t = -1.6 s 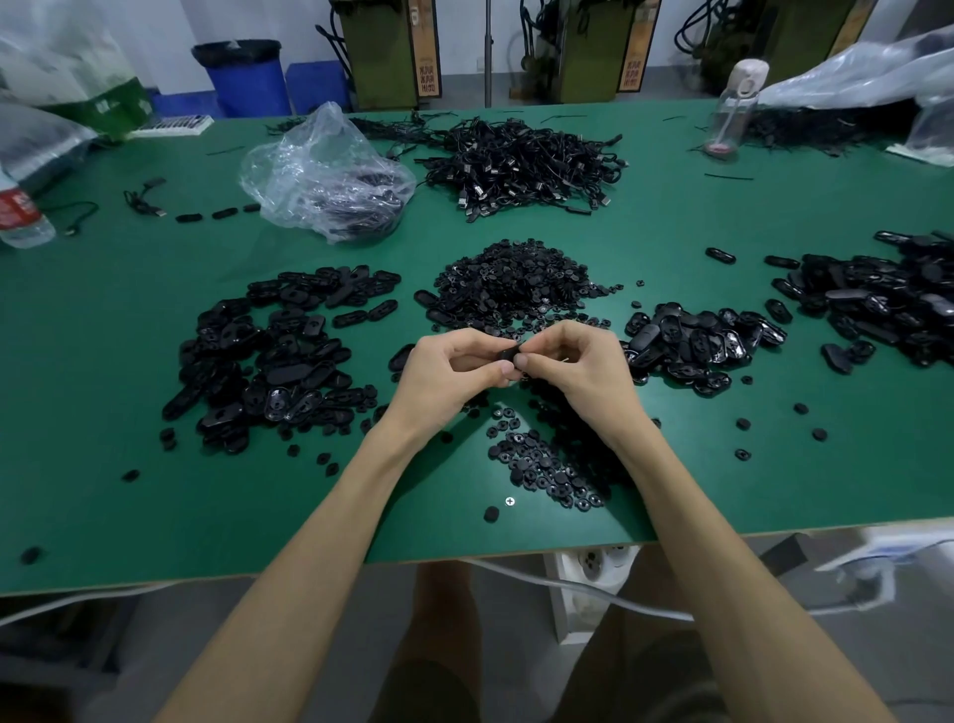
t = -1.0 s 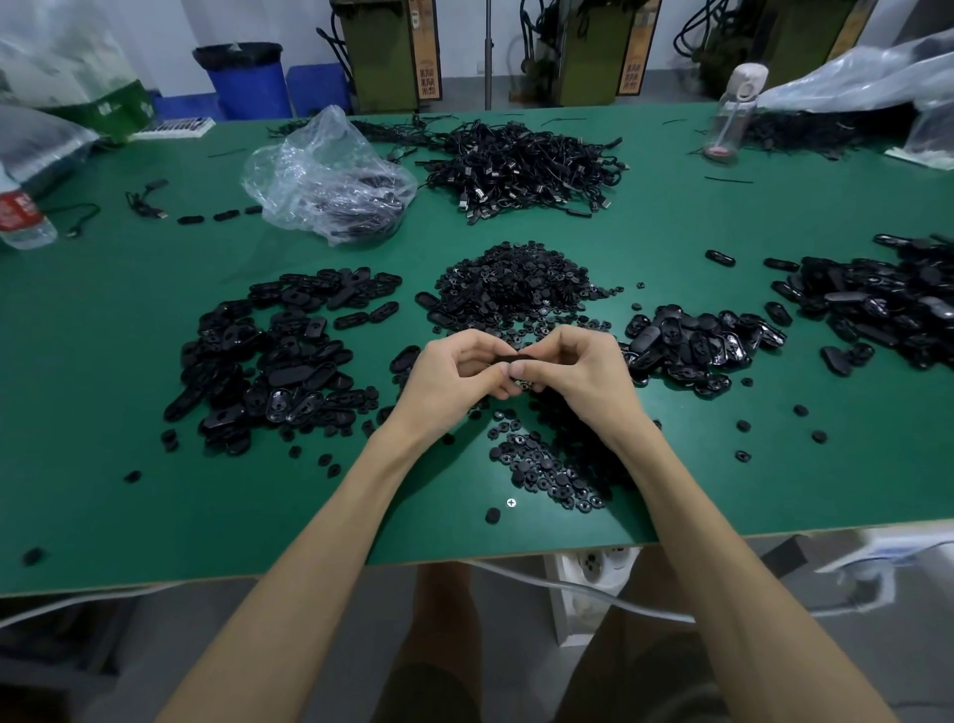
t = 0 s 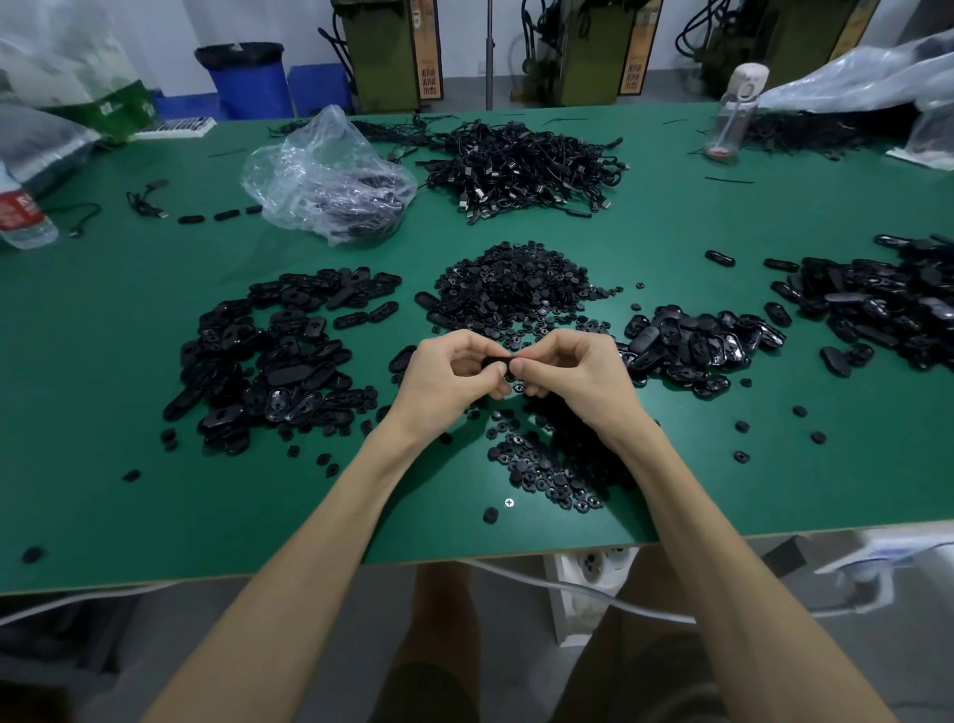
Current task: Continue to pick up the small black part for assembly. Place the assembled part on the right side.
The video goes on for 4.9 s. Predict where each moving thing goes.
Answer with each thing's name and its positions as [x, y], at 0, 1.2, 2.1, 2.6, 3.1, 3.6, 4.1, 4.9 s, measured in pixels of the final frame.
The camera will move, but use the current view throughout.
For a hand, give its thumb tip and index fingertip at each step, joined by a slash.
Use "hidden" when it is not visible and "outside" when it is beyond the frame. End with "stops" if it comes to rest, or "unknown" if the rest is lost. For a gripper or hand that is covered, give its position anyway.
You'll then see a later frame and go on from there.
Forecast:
black oval plastic shell: hidden hidden [437, 326] [512, 345] [499, 332] [516, 333] stops
small black round button: hidden hidden hidden [540, 340] [552, 319] [535, 327] [542, 323] [528, 331]
left hand: [503, 371]/[503, 360] [311, 332]/[300, 332] [420, 307]/[429, 324] [517, 350]/[508, 344] [502, 341]/[513, 318] [510, 346]/[515, 326] [510, 351]/[516, 328] [517, 345]/[514, 338]
right hand: [513, 368]/[520, 366] [618, 311]/[634, 284] [531, 355]/[535, 360] [549, 343]/[536, 337] [559, 319]/[554, 324] [544, 331]/[535, 331] [550, 332]/[545, 322] [537, 340]/[538, 333]

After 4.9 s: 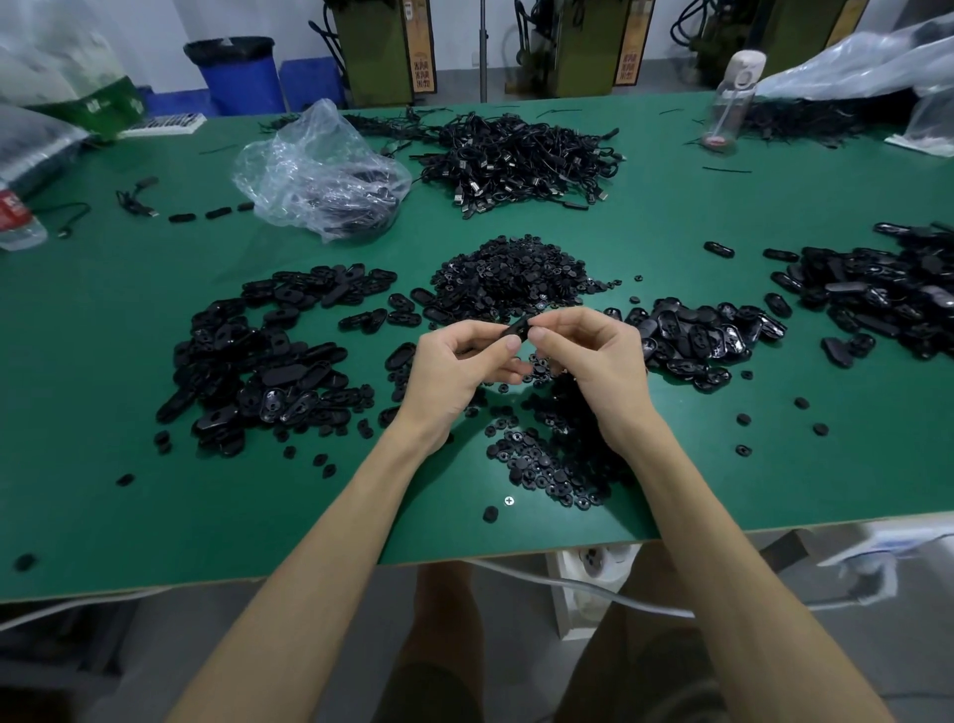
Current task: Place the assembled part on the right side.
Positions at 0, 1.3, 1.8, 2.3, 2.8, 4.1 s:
black oval plastic shell: [516, 328] [518, 337] [508, 348] [514, 342] [545, 327] hidden
left hand: [515, 341]/[512, 334] [511, 344]/[513, 347] [507, 358]/[513, 356] [510, 352]/[512, 351] [508, 336]/[513, 323] [404, 345]/[399, 342]
right hand: [535, 335]/[536, 328] [531, 340]/[520, 327] [521, 351]/[521, 344] [528, 347]/[528, 342] [561, 324]/[555, 307] [557, 322]/[552, 310]

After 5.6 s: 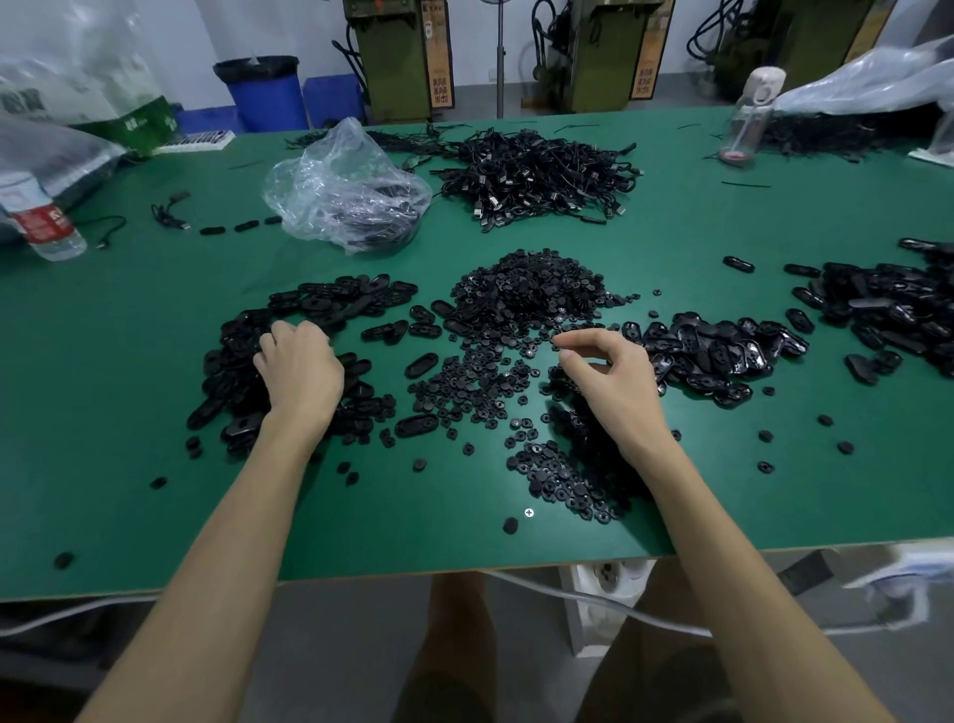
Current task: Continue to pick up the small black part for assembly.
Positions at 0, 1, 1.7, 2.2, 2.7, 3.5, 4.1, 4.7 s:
black oval plastic shell: hidden [502, 341] [515, 348] [523, 354] stops
small black round button: hidden [520, 392] [551, 350] [550, 351] [544, 357] [542, 356] hidden hidden
left hand: [311, 353]/[314, 347] [502, 342]/[502, 323] [509, 363]/[510, 336] [517, 370]/[520, 346] [515, 370]/[520, 348] [515, 369]/[521, 345] [518, 369]/[525, 349] [511, 357]/[522, 338]
right hand: [569, 350]/[557, 338] [525, 387]/[521, 384] [560, 362]/[551, 344] [555, 359]/[552, 342] [551, 361]/[541, 349] [551, 362]/[544, 349] [541, 365]/[540, 352] [539, 365]/[540, 359]

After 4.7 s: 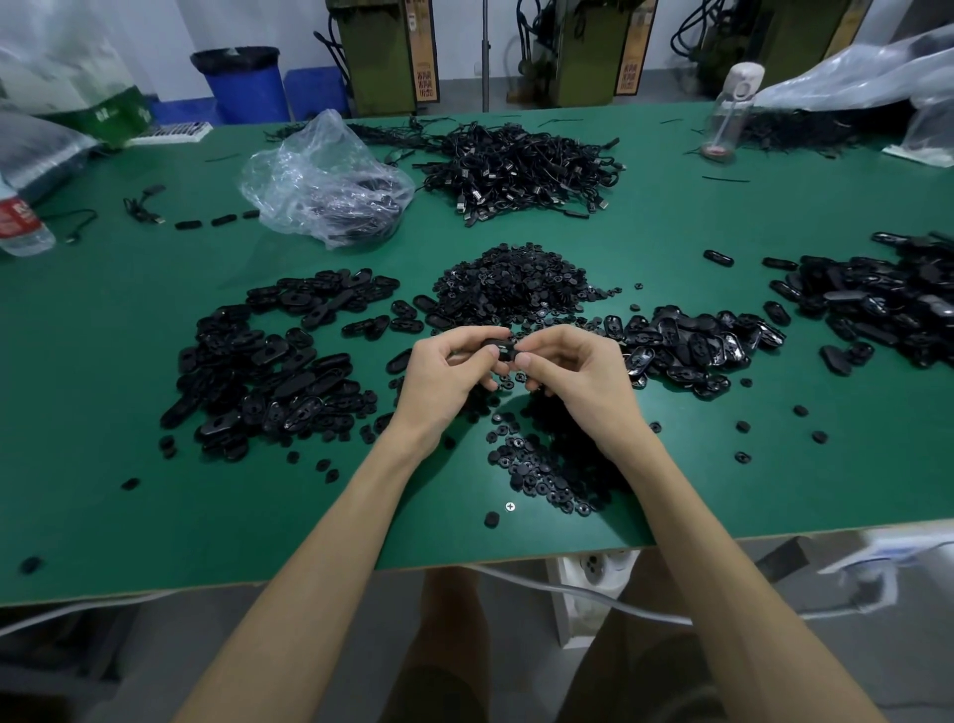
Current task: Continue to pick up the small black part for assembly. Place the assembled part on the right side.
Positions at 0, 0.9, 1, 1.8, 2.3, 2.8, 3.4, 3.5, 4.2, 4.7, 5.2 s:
black oval plastic shell: [507, 352] [515, 355] [513, 355] [517, 353] [500, 363] [501, 362] [507, 356] [508, 354] [616, 302] hidden hidden
left hand: [492, 351]/[503, 332] [506, 360]/[513, 343] [508, 361]/[515, 344] [507, 364]/[512, 351] [506, 369]/[515, 356] [508, 368]/[520, 356] [505, 361]/[510, 351] [506, 361]/[512, 349] [479, 340]/[493, 329] [262, 365]/[253, 347] [307, 339]/[305, 324]
right hand: [520, 360]/[521, 353] [525, 360]/[524, 355] [525, 362]/[523, 355] [516, 363]/[527, 358] [518, 368]/[520, 363] [520, 365]/[524, 362] [524, 360]/[530, 359] [525, 361]/[531, 356] [598, 325]/[590, 326] [615, 323]/[653, 307] [505, 375]/[508, 344]

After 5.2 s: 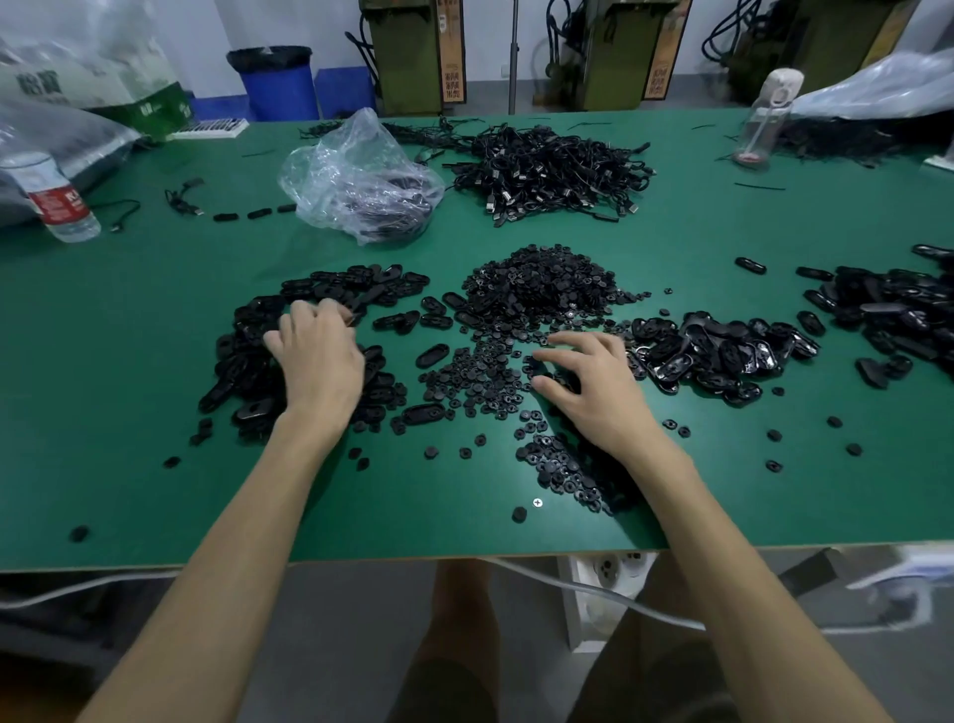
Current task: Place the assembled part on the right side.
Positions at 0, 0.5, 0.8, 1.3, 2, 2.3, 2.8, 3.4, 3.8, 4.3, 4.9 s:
black oval plastic shell: hidden [528, 323] [533, 339] [537, 345] [543, 354] [541, 353] [529, 341] [545, 345] [529, 360] [538, 353] [607, 316]
left hand: [341, 331]/[339, 316] [527, 333]/[525, 329] [522, 355]/[536, 327] [533, 362]/[539, 327] [544, 370]/[548, 357] [543, 367]/[544, 359] [527, 350]/[532, 353] [545, 360]/[544, 364] [534, 368]/[535, 369] [536, 360]/[535, 357] [526, 339]/[543, 331]
right hand: [533, 373]/[537, 344] [546, 360]/[551, 362] [560, 352]/[552, 343] [557, 352]/[551, 348] [556, 360]/[555, 355] [551, 360]/[555, 359] [564, 357]/[533, 338] [560, 348]/[554, 344] [548, 362]/[548, 359] [556, 355]/[556, 354] [616, 321]/[616, 297]

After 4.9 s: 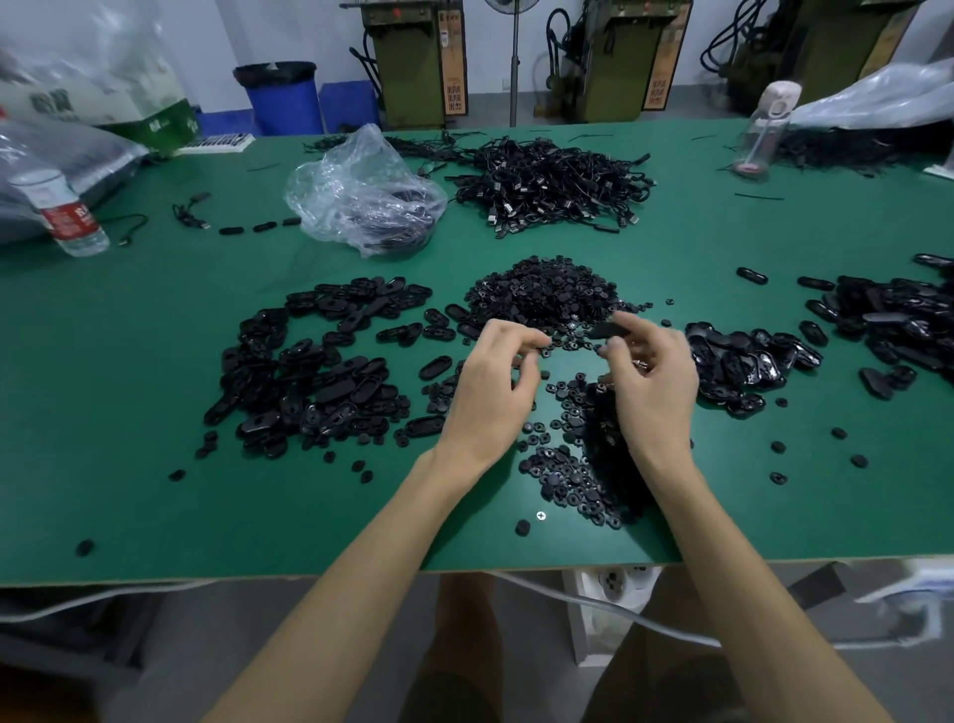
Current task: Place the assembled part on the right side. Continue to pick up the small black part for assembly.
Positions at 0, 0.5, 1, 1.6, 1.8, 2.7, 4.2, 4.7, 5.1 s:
black oval plastic shell: hidden hidden hidden [434, 330] [425, 328] [527, 342] [549, 350] stops
small black round button: hidden hidden hidden [542, 392] [542, 391] [557, 362] [564, 357] [565, 353] hidden
left hand: [529, 352]/[545, 344] [396, 329]/[400, 302] [435, 317]/[434, 311] [434, 337]/[421, 326] [419, 329]/[416, 315] [519, 347]/[532, 329] [543, 367]/[547, 360] stops
right hand: [617, 334]/[618, 309] [643, 340]/[681, 323] [541, 374]/[551, 345] [538, 388]/[547, 387] [537, 389]/[550, 389] [566, 360]/[556, 352] [570, 360]/[570, 357] [571, 360]/[576, 352] [571, 353]/[573, 349]

